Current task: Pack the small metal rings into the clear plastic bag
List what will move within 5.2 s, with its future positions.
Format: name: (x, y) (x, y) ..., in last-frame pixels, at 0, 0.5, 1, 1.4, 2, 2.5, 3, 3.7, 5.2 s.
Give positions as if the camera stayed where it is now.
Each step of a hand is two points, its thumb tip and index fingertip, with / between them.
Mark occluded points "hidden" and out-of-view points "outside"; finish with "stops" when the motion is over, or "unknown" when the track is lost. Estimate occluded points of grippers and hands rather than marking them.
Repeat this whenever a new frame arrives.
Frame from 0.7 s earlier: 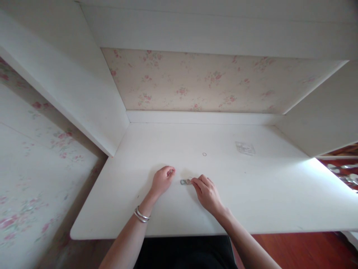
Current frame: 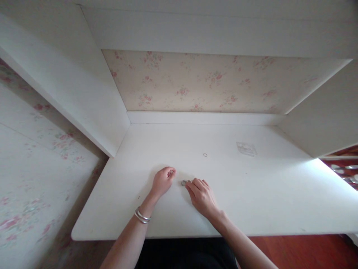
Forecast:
clear plastic compartment box: (246, 149) (246, 149) (246, 149) (246, 149) (246, 149) (246, 149) (246, 149) (246, 149) (188, 167)
clear plastic lid: (246, 148) (246, 148) (246, 148) (246, 148) (246, 148) (246, 148) (246, 148) (246, 148) (189, 164)
small gray metal ring: (205, 155) (205, 155) (207, 154) (203, 159) (183, 171) (185, 181) (186, 181) hidden hidden
left hand: (175, 172)/(176, 172) (191, 168)/(192, 168) (208, 158)/(208, 156) (204, 160)/(203, 161) (183, 167)/(183, 171) (185, 177)/(185, 183) (185, 178)/(184, 185) (179, 174)/(180, 176) (189, 171)/(184, 152)
right hand: (188, 186)/(186, 187) (212, 186)/(208, 186) (213, 187)/(207, 188) (213, 188)/(207, 189) (210, 187)/(206, 187) (210, 186)/(205, 187) (210, 186)/(205, 187) (217, 172)/(214, 173) (191, 168)/(191, 159)

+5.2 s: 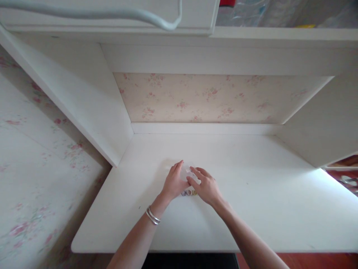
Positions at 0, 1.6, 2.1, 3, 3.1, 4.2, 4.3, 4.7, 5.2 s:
clear plastic compartment box: (188, 176) (187, 169) stops
clear plastic lid: (189, 174) (221, 173) stops
small gray metal ring: hidden hidden hidden (185, 193) (185, 190) (184, 166) stops
left hand: (189, 181)/(184, 161) (187, 178)/(184, 163) (182, 185)/(185, 185) (186, 193)/(189, 195) (185, 188)/(187, 189) (174, 182)/(176, 182) (173, 183)/(176, 183) (173, 184)/(176, 184) (181, 197)/(184, 196)
right hand: (190, 178)/(190, 168) (229, 176)/(230, 173) (229, 177)/(228, 175) (227, 177)/(225, 175) (227, 177)/(225, 175) (196, 198)/(191, 195) (191, 199)/(186, 196) (186, 197)/(183, 198) (188, 177)/(186, 177)

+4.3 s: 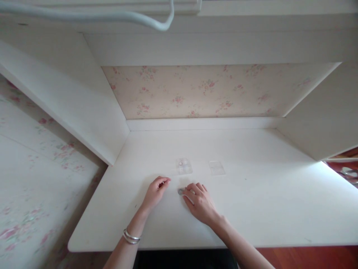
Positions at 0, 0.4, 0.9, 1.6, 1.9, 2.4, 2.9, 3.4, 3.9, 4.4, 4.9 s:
left hand: (168, 181)/(171, 181) (168, 182)/(171, 182) (177, 195)/(179, 194) (177, 198)/(178, 197) (177, 194)/(178, 196) (175, 185)/(175, 189) (180, 166)/(180, 169) (174, 163)/(175, 163) (165, 180)/(167, 182) (163, 180)/(165, 181) (162, 180)/(164, 181)
right hand: (186, 196)/(182, 194) (181, 194)/(179, 195) (183, 174)/(181, 175) (192, 168)/(190, 169) (199, 184)/(196, 184) (207, 188)/(203, 187) (208, 188)/(203, 187) (208, 189)/(203, 188) (177, 194)/(176, 195) (179, 188)/(177, 192) (178, 188)/(177, 192)

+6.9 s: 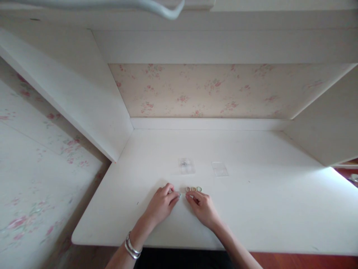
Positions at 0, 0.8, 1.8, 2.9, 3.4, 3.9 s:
small gray metal ring: (179, 194) (180, 190) (185, 163) hidden hidden hidden
small gray metal ring: hidden (179, 196) (180, 200) (185, 178) (183, 165) hidden
left hand: (178, 198)/(180, 198) (178, 190)/(180, 191) (179, 162)/(180, 163) (178, 188)/(180, 190) (177, 187)/(179, 189) (185, 194)/(188, 193)
right hand: (189, 196)/(185, 198) (188, 198)/(185, 202) (183, 203)/(181, 205) (188, 178)/(186, 181) (191, 161)/(188, 163) (206, 184)/(203, 184)

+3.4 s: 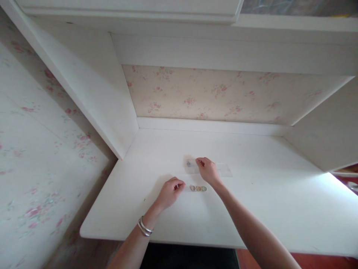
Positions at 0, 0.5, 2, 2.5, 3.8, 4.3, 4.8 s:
small pinkish metal ring: hidden (194, 188) (192, 166) hidden hidden hidden hidden
left hand: (184, 184)/(186, 187) (193, 191)/(195, 191) (192, 165)/(192, 166) (185, 175)/(187, 176) (194, 189)/(194, 188) (194, 189)/(196, 189) (194, 183)/(195, 187)
right hand: (198, 160)/(195, 162) (212, 183)/(209, 183) (214, 184)/(209, 184) (199, 192)/(195, 189) (210, 175)/(207, 176) (213, 179)/(208, 179) (214, 179)/(209, 180)

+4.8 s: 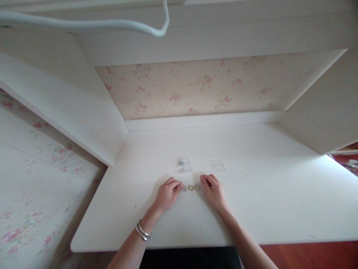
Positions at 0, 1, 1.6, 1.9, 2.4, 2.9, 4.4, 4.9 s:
small pinkish metal ring: (183, 187) (182, 170) hidden hidden hidden hidden hidden hidden
small pinkish metal ring: hidden hidden (183, 189) (182, 174) hidden hidden hidden hidden
left hand: (182, 185)/(184, 189) (177, 169)/(178, 170) (173, 179)/(175, 179) (174, 180)/(176, 181) (175, 183)/(178, 184) (184, 192)/(187, 193) (174, 175)/(176, 176) (175, 177)/(177, 178)
right hand: (203, 178)/(199, 179) (201, 182)/(197, 181) (186, 191)/(184, 192) (185, 176)/(182, 176) (193, 171)/(190, 171) (204, 179)/(201, 179) (186, 192)/(183, 190) (183, 187)/(182, 189)

